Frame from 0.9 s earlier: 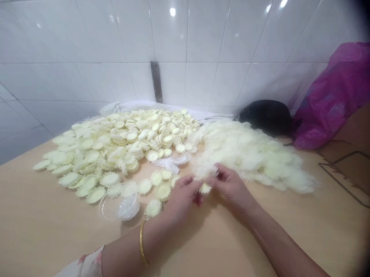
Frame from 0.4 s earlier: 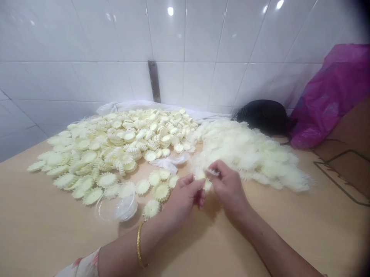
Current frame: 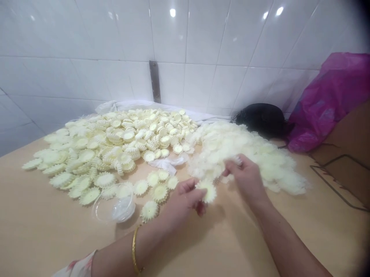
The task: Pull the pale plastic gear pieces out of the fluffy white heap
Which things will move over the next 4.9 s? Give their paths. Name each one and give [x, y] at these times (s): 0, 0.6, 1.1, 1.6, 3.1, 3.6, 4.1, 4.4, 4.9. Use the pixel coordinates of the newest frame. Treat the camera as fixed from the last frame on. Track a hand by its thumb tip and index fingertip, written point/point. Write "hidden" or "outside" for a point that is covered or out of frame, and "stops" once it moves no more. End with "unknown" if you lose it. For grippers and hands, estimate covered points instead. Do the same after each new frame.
pale yellow gear-shaped piece stack: [207, 192] [203, 187] [197, 191] [202, 185] [204, 191] [194, 192] [204, 187] stops
left hand: [209, 194]/[206, 199] [204, 185]/[201, 194] [199, 175]/[199, 187] [205, 182]/[205, 187] [207, 191]/[204, 201] [200, 179]/[195, 192] [205, 187]/[202, 193] [201, 184]/[198, 194] [203, 183]/[199, 194]
right hand: [229, 158]/[232, 165] [220, 167]/[215, 166] [200, 183]/[200, 190] [207, 173]/[209, 186] [226, 166]/[221, 157] [197, 188]/[198, 188] [205, 175]/[205, 184] [204, 178]/[202, 183] [202, 180]/[202, 180]

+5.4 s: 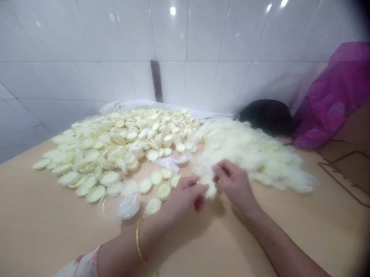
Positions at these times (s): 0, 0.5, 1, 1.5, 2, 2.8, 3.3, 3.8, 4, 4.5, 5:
pale yellow gear-shaped piece stack: [209, 189] [205, 185] [201, 187] [204, 180] [204, 185] [206, 184] [202, 180] [204, 183] [206, 182] [204, 183] [207, 186]
left hand: [209, 190]/[204, 197] [208, 184]/[203, 194] [202, 174]/[202, 187] [209, 183]/[204, 189] [207, 185]/[199, 192] [206, 184]/[203, 193] [203, 176]/[200, 186] [203, 174]/[201, 186] [209, 182]/[203, 190] [209, 183]/[207, 195] [210, 185]/[206, 195]
right hand: [219, 164]/[220, 173] [221, 164]/[222, 158] [204, 181]/[204, 182] [210, 172]/[214, 182] [200, 192]/[210, 186] [236, 158]/[238, 158] [211, 173]/[209, 178] [206, 178]/[208, 186] [209, 174]/[212, 183] [203, 184]/[209, 185] [207, 175]/[213, 188]

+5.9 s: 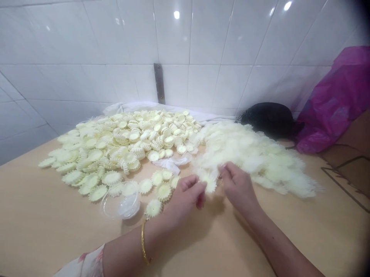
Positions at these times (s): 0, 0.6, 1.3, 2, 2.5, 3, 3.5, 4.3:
pale yellow gear-shaped piece stack: [208, 184] [198, 177] [194, 176] [196, 186] [204, 183] [202, 184] [207, 185] [203, 184]
left hand: [205, 186]/[201, 197] [197, 178]/[195, 188] [196, 174]/[192, 182] [202, 176]/[196, 186] [202, 176]/[200, 188] [204, 180]/[205, 193] [205, 185]/[202, 201] [201, 181]/[203, 177]
right hand: [219, 166]/[226, 180] [226, 166]/[224, 158] [206, 175]/[203, 163] [202, 181]/[200, 186] [208, 177]/[208, 185] [202, 186]/[208, 188] [211, 173]/[218, 184] [217, 166]/[219, 179]

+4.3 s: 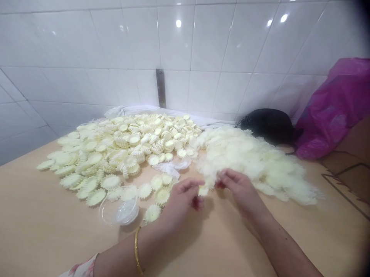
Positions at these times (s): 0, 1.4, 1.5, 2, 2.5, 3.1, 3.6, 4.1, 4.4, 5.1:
pale yellow gear-shaped piece stack: [203, 189] [200, 187] [201, 189] [196, 189] [203, 188] [205, 187] [195, 187] [202, 188] stops
left hand: [202, 186]/[203, 182] [206, 189]/[203, 189] [206, 188]/[202, 192] [202, 182]/[199, 193] [208, 190]/[205, 196] [207, 190]/[206, 196] [203, 192]/[196, 194] [206, 189]/[198, 199] [203, 187]/[197, 199] [202, 191]/[201, 185]
right hand: [218, 172]/[220, 185] [220, 175]/[216, 176] [217, 176]/[214, 181] [204, 189]/[203, 192] [207, 185]/[208, 194] [211, 179]/[216, 192] [203, 188]/[207, 198] [207, 184]/[214, 194] [215, 176]/[227, 187] [210, 180]/[214, 192]

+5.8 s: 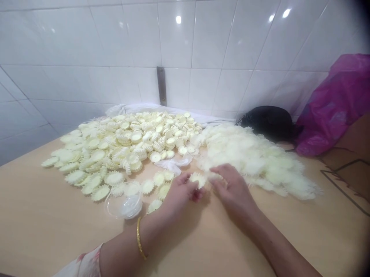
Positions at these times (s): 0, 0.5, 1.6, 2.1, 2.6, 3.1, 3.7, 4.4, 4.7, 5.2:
pale yellow gear-shaped piece stack: [198, 180] [200, 183] [201, 181] [204, 183] [189, 172] [198, 183] [202, 181] [207, 186] [211, 185] [207, 181]
left hand: [203, 182]/[201, 179] [202, 177]/[200, 181] [203, 177]/[201, 182] [202, 176]/[200, 181] [191, 168]/[187, 171] [204, 178]/[199, 186] [202, 176]/[200, 175] [211, 185]/[207, 188] [211, 186]/[206, 192] [203, 175]/[205, 184]
right hand: [213, 176]/[210, 175] [214, 177]/[210, 180] [209, 182]/[205, 185] [209, 177]/[211, 189] [205, 185]/[200, 187] [210, 177]/[205, 178] [212, 178]/[208, 183] [209, 177]/[211, 187] [211, 172]/[214, 186] [206, 179]/[210, 187]

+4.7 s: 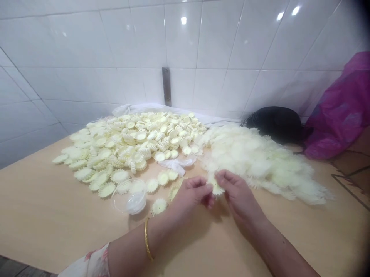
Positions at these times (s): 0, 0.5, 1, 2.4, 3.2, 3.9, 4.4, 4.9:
pale yellow gear-shaped piece stack: [215, 185] [211, 181] [211, 180] [213, 184] [206, 192] [203, 198] [207, 189] [206, 187]
left hand: [216, 186]/[211, 192] [208, 175]/[209, 184] [210, 183]/[204, 186] [213, 186]/[204, 189] [209, 193]/[204, 186] [211, 183]/[205, 189] [211, 189]/[208, 181] [210, 180]/[203, 179]
right hand: [216, 172]/[219, 186] [211, 179]/[215, 187] [216, 173]/[213, 191] [221, 168]/[226, 179] [223, 169]/[225, 178] [216, 175]/[219, 182] [225, 172]/[220, 174] [211, 179]/[209, 183]

